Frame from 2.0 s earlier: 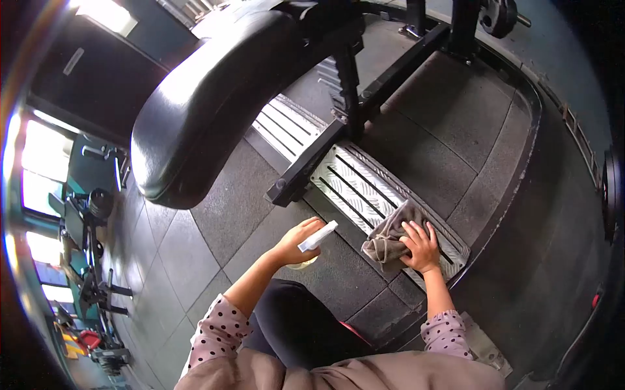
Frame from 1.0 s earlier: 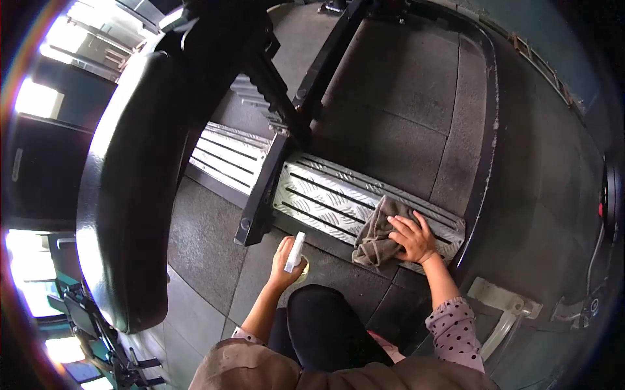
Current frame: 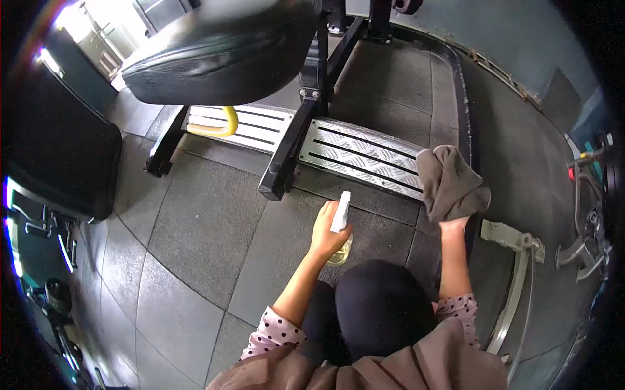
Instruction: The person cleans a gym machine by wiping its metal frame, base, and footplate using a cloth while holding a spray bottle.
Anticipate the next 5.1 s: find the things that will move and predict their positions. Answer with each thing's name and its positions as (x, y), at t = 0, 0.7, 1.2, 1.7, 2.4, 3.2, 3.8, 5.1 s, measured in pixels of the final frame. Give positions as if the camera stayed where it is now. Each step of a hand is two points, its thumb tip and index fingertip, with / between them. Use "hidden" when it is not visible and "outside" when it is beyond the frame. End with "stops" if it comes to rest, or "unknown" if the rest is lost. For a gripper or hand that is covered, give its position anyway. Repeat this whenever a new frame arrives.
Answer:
gray-brown cleaning cloth: (451, 183) (514, 144) (460, 159) (439, 156) (404, 152) (350, 139) (351, 142) (397, 158)
spray bottle with white nozzle: (340, 226) (347, 245) (340, 215) (358, 199) (340, 220) stops
left hand: (347, 225)/(342, 210) (354, 244)/(350, 226) (348, 216)/(345, 201) (364, 204)/(362, 192) (346, 217)/(339, 205) (342, 220)/(336, 208) stops
right hand: (474, 183)/(456, 161) (548, 152)/(531, 122) (481, 157)/(466, 142) unknown

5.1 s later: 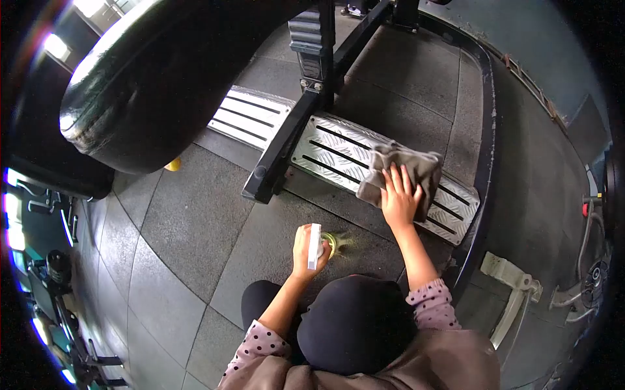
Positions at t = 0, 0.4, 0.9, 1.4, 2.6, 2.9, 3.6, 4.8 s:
gray-brown cleaning cloth: (402, 176) (396, 168) (396, 168) (397, 170) (508, 228) (462, 198) (430, 192) (426, 196)
spray bottle with white nozzle: (318, 247) (318, 246) (317, 246) (317, 246) (380, 247) (355, 244) (350, 258) (350, 259)
left hand: (324, 243)/(318, 231) (325, 241)/(319, 231) (325, 242)/(317, 228) (324, 243)/(317, 228) (379, 254)/(381, 241) (361, 247)/(363, 231) (356, 259)/(353, 243) (355, 258)/(353, 244)
right hand: (383, 189)/(386, 172) (377, 171)/(379, 154) (379, 173)/(380, 155) (381, 178)/(382, 160) (519, 231)/(517, 220) (457, 219)/(466, 201) (413, 206)/(416, 187) (411, 203)/(413, 186)

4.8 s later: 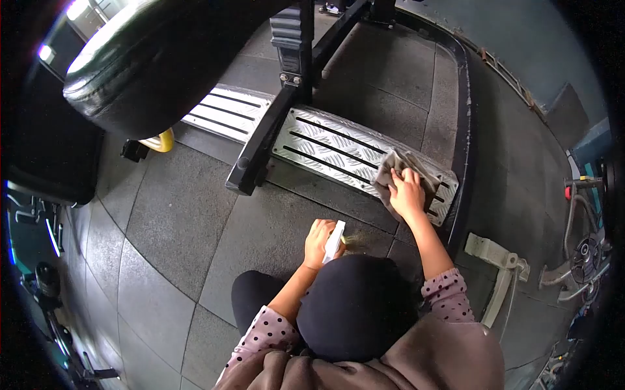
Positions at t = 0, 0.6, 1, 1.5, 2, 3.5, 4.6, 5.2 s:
gray-brown cleaning cloth: (405, 178) (400, 173) (399, 173) (396, 175) (396, 172) (429, 215) (516, 196) (433, 190)
right hand: (391, 187)/(392, 171) (385, 174)/(387, 159) (385, 177)/(387, 160) (384, 176)/(386, 160) (386, 174)/(387, 157) (454, 216)/(442, 201) (499, 203)/(511, 203) (402, 190)/(404, 180)

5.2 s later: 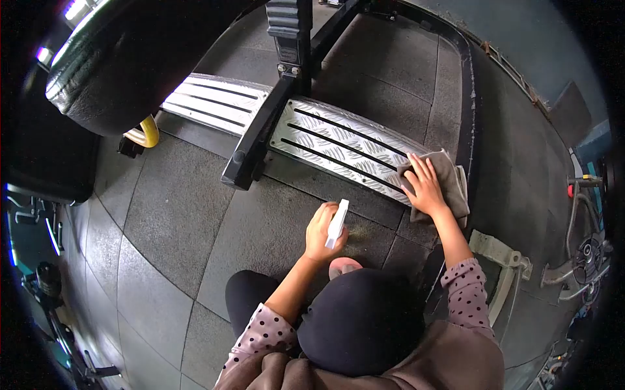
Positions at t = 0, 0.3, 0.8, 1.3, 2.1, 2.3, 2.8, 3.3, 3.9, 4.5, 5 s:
gray-brown cleaning cloth: (437, 185) (440, 189) (435, 205) (406, 194) (410, 199) (407, 194) (410, 202) (409, 198) (403, 193) stops
spray bottle with white nozzle: (337, 228) (351, 220) (362, 220) (336, 222) (343, 242) stops
left hand: (343, 228)/(340, 211) (355, 222)/(353, 209) (364, 223)/(360, 214) (343, 223)/(340, 207) (348, 239)/(344, 223) stops
right hand: (405, 184)/(407, 175) (407, 184)/(408, 166) (424, 188)/(435, 175) (378, 180)/(375, 164) (382, 185)/(377, 171) (380, 182)/(374, 165) (383, 189)/(377, 172) (381, 183)/(375, 169) (374, 178)/(371, 165) (375, 185)/(370, 167) (373, 180)/(368, 164)

